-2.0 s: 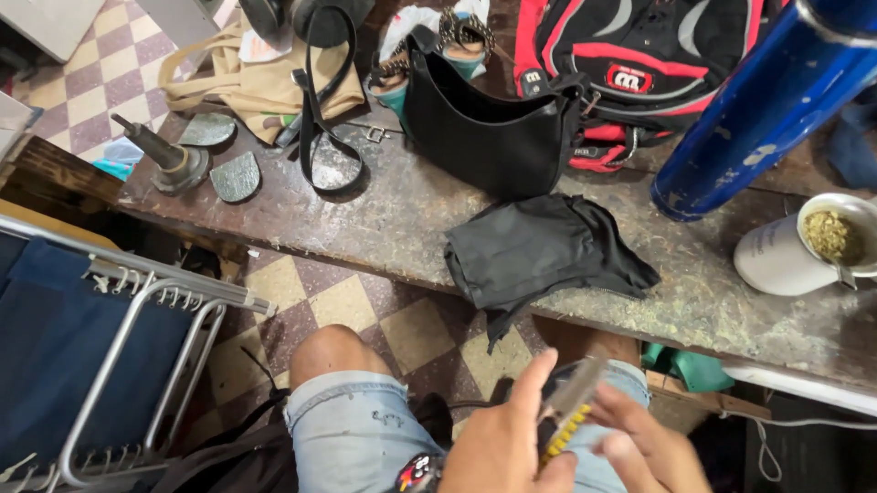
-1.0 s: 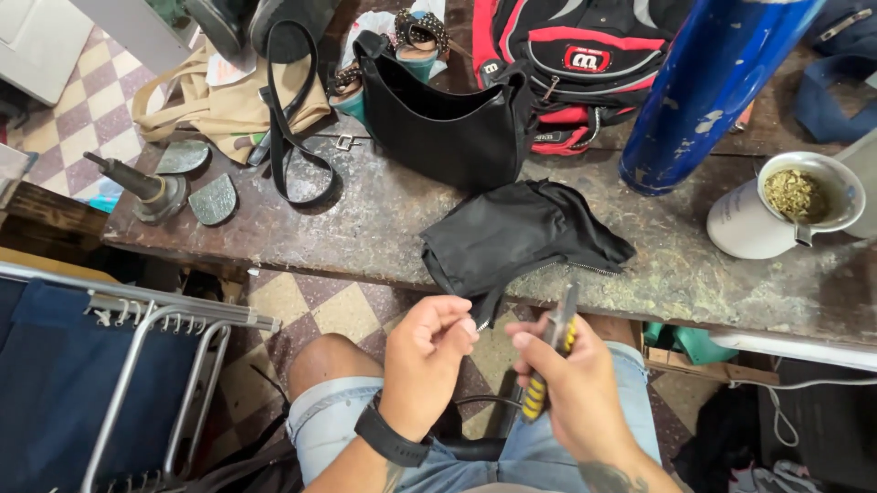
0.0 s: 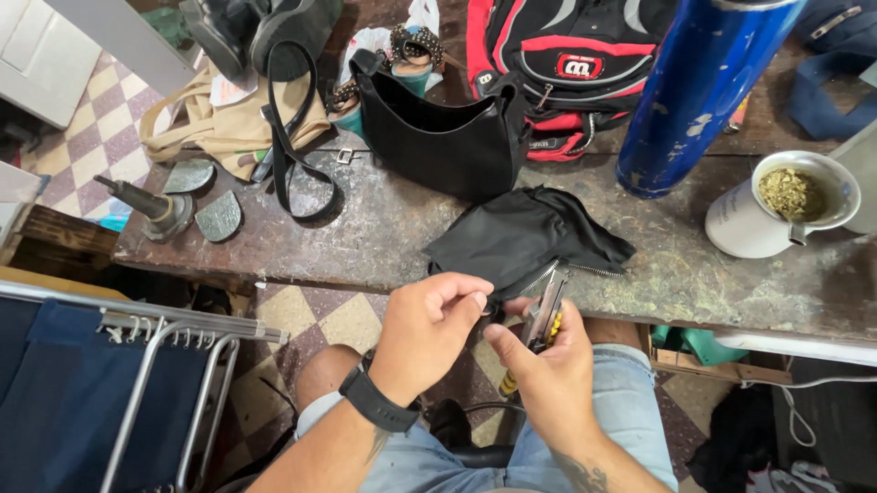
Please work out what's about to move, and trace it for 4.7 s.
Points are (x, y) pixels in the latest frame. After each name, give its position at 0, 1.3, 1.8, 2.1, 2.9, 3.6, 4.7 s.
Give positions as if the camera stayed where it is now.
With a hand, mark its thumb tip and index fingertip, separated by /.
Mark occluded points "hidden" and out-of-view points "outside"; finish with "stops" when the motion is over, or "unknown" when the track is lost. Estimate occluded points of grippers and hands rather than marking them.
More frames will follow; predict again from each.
yellow and black utility knife: (540, 326) (631, 296) (644, 365) (645, 376) (632, 378) (662, 355) (664, 326)
black fabric lining with zipper: (521, 240) (539, 224) (535, 231) stops
left hand: (475, 299)/(492, 292) (555, 264)/(580, 249) (599, 281)/(612, 267) (606, 290)/(617, 278) (603, 297)/(614, 280) (593, 297)/(608, 275) (609, 299)/(623, 290)
right hand: (492, 329)/(514, 312) (591, 292)/(608, 283) (650, 366)/(661, 327) (633, 376)/(644, 341) (621, 375)/(633, 338) (636, 352)/(652, 328) (631, 310)/(658, 297)

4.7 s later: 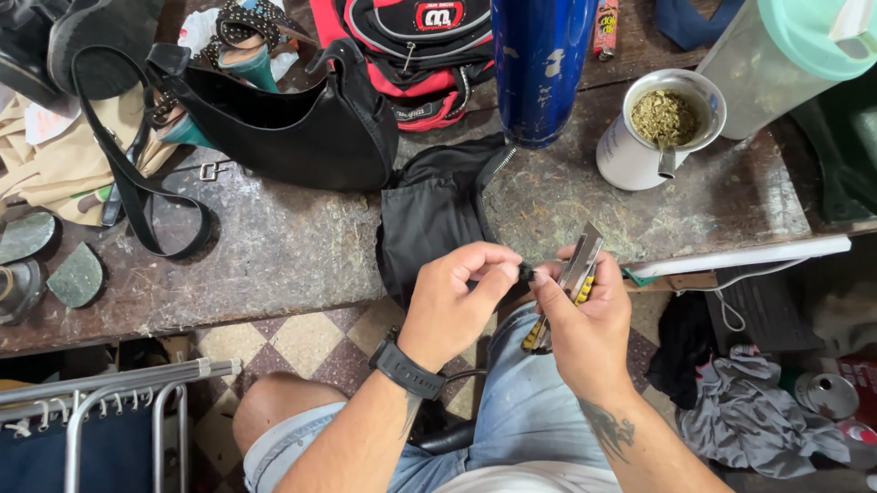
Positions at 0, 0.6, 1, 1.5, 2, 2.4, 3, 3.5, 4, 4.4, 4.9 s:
yellow and black utility knife: (571, 283) (573, 285) (573, 287) (567, 289) (577, 352) (605, 360) (607, 359) (586, 365) (572, 354) (567, 352) (563, 353)
left hand: (510, 272)/(522, 259) (511, 278)/(519, 261) (516, 289)/(525, 266) (512, 290)/(523, 264) (513, 286)/(529, 268) (513, 284)/(530, 281) (529, 275)/(519, 296) (533, 285)/(518, 307) (569, 283)/(519, 266) (519, 282)/(521, 274) (509, 286)/(515, 255)
right hand: (537, 274)/(562, 254) (538, 277)/(563, 256) (540, 281)/(561, 261) (537, 277)/(554, 261) (595, 338)/(579, 298) (609, 366)/(589, 309) (613, 368)/(613, 315) (589, 377)/(594, 325) (570, 364)/(582, 317) (566, 370)/(583, 315) (562, 354)/(547, 312)

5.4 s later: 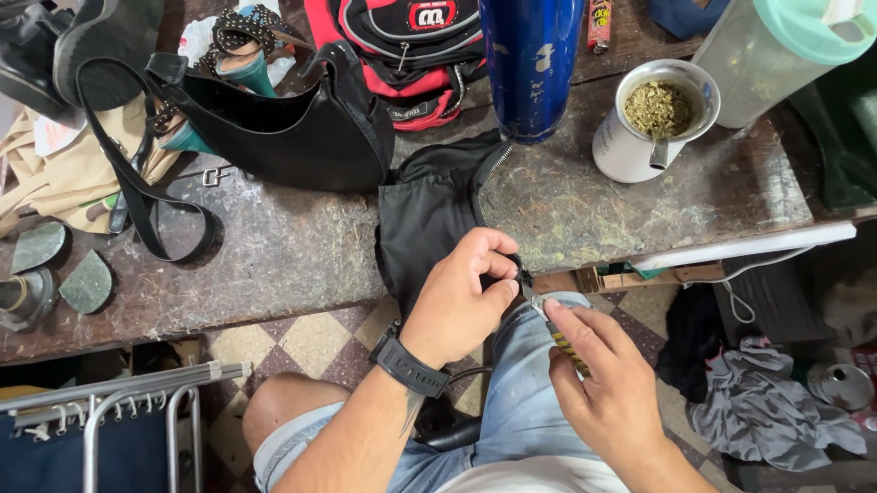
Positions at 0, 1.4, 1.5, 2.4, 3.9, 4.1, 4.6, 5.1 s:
yellow and black utility knife: (566, 346) (570, 275) (572, 275) (550, 346) (552, 350) (548, 347) (544, 345) (560, 342)
left hand: (508, 285)/(515, 252) (508, 277)/(524, 268) (512, 284)/(522, 270) (509, 288)/(515, 265) (509, 286)/(508, 261) stops
right hand: (566, 351)/(549, 304) (527, 271)/(547, 260) (528, 274)/(547, 260) (541, 353)/(541, 308) (547, 358)/(545, 319) (541, 354)/(540, 315) (538, 349)/(539, 308) (554, 342)/(550, 303)

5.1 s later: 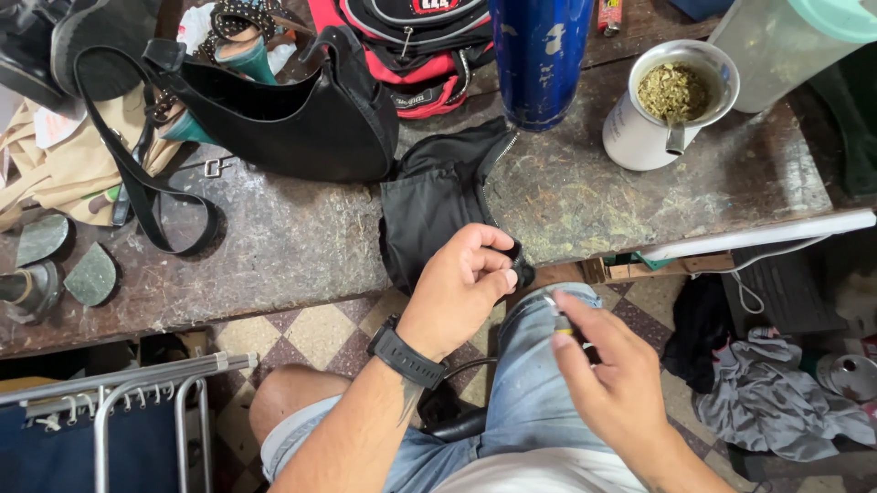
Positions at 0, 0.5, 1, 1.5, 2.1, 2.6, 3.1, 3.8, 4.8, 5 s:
yellow and black utility knife: (569, 336) (572, 272) (577, 261) (576, 264) (587, 270) (547, 323) (542, 314) (542, 313) (546, 308) (553, 316)
left hand: (509, 276)/(512, 250) (517, 274)/(524, 255) (512, 257)/(522, 236) (515, 258)/(529, 242) (512, 260)/(526, 243) (518, 263)/(528, 250) (516, 262)/(531, 238) (517, 267)/(529, 238) (524, 267)/(527, 238) (524, 263)/(527, 237)
right hand: (562, 337)/(558, 296) (543, 270)/(559, 249) (546, 261)/(564, 238) (542, 261)/(555, 247) (560, 262)/(573, 239) (545, 334)/(547, 291) (535, 330)/(544, 286) (537, 327)/(544, 283) (540, 327)/(551, 286) (546, 332)/(557, 290)

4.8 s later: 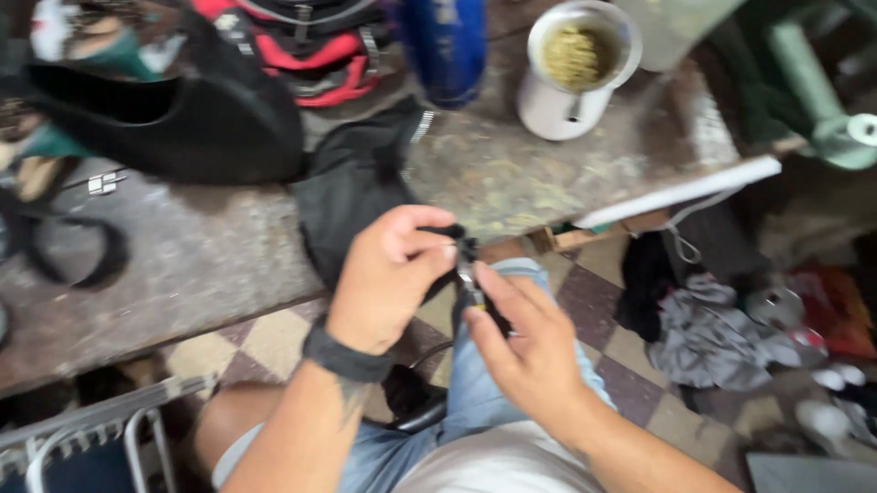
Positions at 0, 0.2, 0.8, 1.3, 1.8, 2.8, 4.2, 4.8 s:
yellow and black utility knife: (477, 294) (484, 302) (489, 345) (520, 392) (478, 323) (481, 307) (513, 269) (502, 285)
left hand: (453, 254)/(453, 224) (452, 250)/(453, 223) (455, 257)/(453, 223) (448, 260)/(446, 223) (448, 256)/(451, 217) (449, 258)/(451, 217) (451, 261)/(464, 241) (440, 263)/(436, 234)
right hand: (473, 314)/(480, 271) (479, 318)/(486, 275) (482, 357)/(489, 304) (508, 397)/(519, 347) (474, 338)/(479, 290) (475, 324)/(479, 279) (476, 270)/(497, 243) (475, 276)/(477, 261)

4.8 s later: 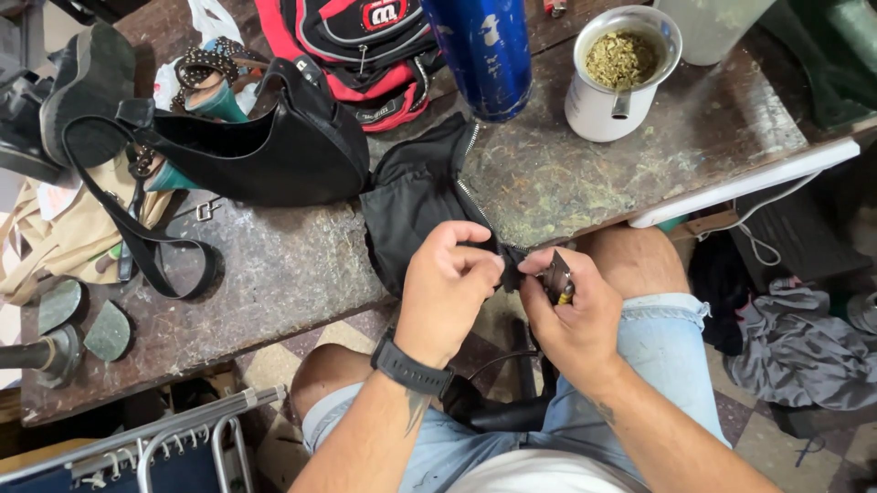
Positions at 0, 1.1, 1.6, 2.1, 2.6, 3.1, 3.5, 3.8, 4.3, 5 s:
yellow and black utility knife: (558, 281) (536, 319) (531, 312) (533, 311) (534, 310) (538, 315) (559, 322) (531, 313) (535, 309) (539, 284)
left hand: (495, 262)/(489, 236) (501, 263)/(480, 239) (500, 263)/(482, 237) (502, 263)/(485, 236) (502, 262)/(483, 237) (499, 260)/(481, 237) (494, 258)/(467, 226) (496, 258)/(470, 225) (498, 257)/(473, 226) (497, 253)/(477, 212)
right hand: (529, 274)/(531, 259) (537, 330)/(532, 285) (532, 324)/(529, 284) (531, 321)/(529, 284) (530, 321)/(530, 285) (538, 321)/(537, 286) (555, 327)/(547, 288) (527, 323)/(525, 286) (534, 317)/(532, 281) (536, 299)/(533, 261)

